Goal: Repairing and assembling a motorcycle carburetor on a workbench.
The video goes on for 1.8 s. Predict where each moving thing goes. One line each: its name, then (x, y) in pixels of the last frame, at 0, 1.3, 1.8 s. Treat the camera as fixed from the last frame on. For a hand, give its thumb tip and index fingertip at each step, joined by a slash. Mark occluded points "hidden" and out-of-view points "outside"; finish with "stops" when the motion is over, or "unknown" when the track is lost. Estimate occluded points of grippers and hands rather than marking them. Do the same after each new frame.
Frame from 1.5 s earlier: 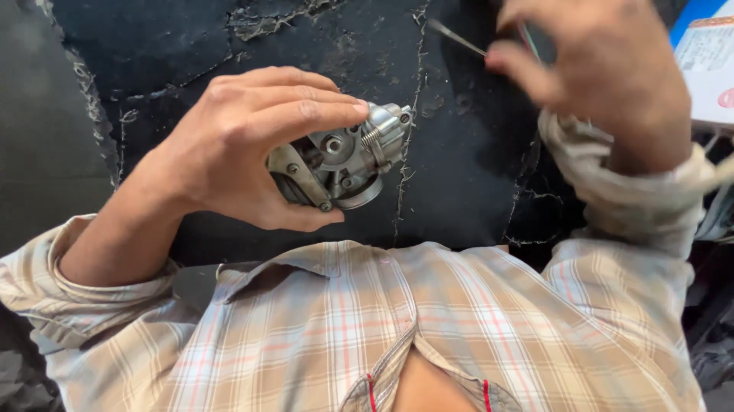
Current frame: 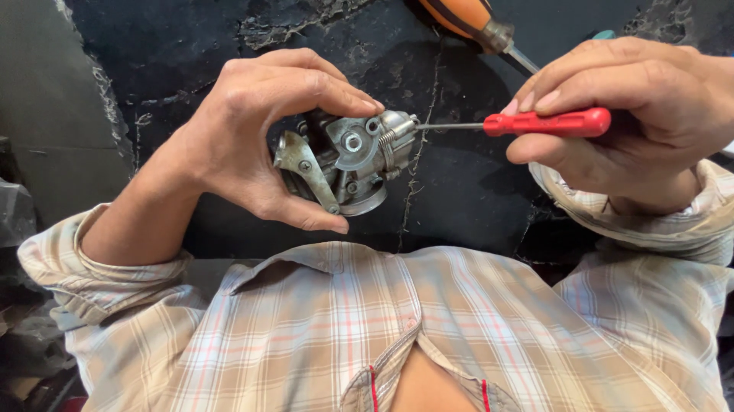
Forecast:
red-handled screwdriver: (516, 124) (513, 129) (505, 155)
left hand: (342, 214)/(367, 110) (343, 213)/(367, 110) (348, 222)/(372, 125)
right hand: (510, 150)/(549, 97) (532, 154)/(578, 134) (536, 181)/(574, 167)

